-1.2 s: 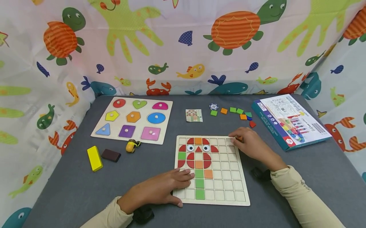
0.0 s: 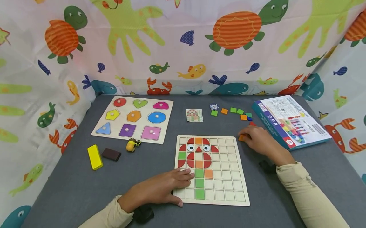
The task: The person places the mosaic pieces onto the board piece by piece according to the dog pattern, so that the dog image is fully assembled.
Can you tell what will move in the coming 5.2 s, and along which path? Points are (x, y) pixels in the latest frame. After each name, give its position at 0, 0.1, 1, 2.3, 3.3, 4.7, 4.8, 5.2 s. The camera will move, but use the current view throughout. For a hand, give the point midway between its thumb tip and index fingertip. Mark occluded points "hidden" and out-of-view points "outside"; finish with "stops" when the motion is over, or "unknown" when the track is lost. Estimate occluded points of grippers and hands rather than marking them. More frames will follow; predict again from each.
orange square tile: (242, 137) (240, 138) (209, 183) stops
orange square tile: (244, 117) (244, 117) hidden hidden (238, 120) (217, 173) stops
right hand: (241, 136) (239, 136) (208, 178) (226, 124) (240, 121) (216, 171) (216, 171) (216, 162)

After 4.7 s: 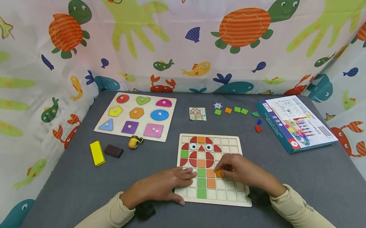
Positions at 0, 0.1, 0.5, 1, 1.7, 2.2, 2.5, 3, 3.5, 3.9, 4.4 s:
orange square tile: (228, 110) (228, 110) (228, 110) (228, 110) (228, 112) (232, 116) (235, 123) (230, 136) (222, 169) (222, 184) (221, 184)
right hand: (219, 171) (218, 172) (219, 162) (230, 121) (226, 111) (232, 114) (235, 118) (231, 134) (222, 165) (220, 181) (218, 172)

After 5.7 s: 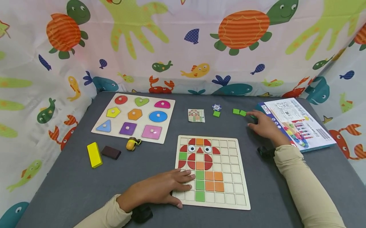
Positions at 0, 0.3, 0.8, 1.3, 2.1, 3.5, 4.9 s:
teal quarter-circle tile: (253, 117) (249, 121) (246, 126) (235, 153) (228, 177) stops
green square tile: (243, 113) (243, 113) (243, 113) (243, 113) (243, 113) (242, 122) (229, 187)
right hand: (247, 119) (246, 122) (246, 123) (234, 152) (224, 164) (242, 118) (226, 184)

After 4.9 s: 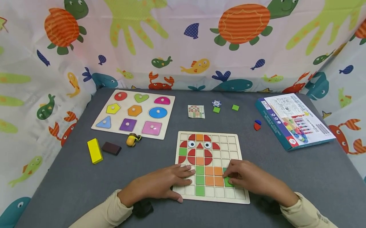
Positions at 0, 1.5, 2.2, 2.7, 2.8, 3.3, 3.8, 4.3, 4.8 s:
green square tile: (235, 107) (235, 113) (231, 144) (231, 179) (231, 184) (230, 193) stops
right hand: (226, 179) (235, 111) (230, 142) (230, 176) (228, 181) (224, 180) (223, 129) (222, 108) (218, 112)

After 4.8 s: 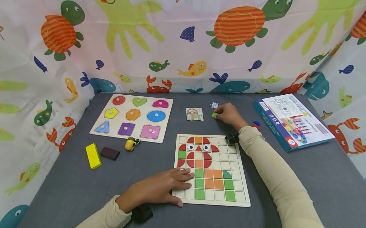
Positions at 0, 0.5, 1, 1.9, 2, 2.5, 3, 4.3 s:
green square tile: (214, 115) (220, 123) (218, 151) (216, 156) stops
red quarter-circle tile: (256, 127) (256, 127) (256, 127) (254, 129) (254, 129) (253, 129) (242, 133) (217, 164)
right hand: (216, 114) (220, 122) (217, 148) (243, 132) (249, 129) (253, 128) (242, 133) (236, 134)

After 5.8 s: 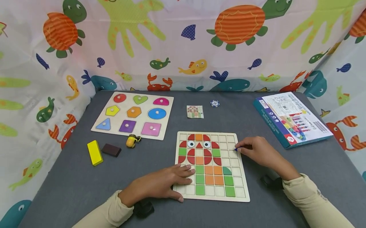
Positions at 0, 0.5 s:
small blue tile: (236, 149) (236, 171)
right hand: (237, 149) (236, 169)

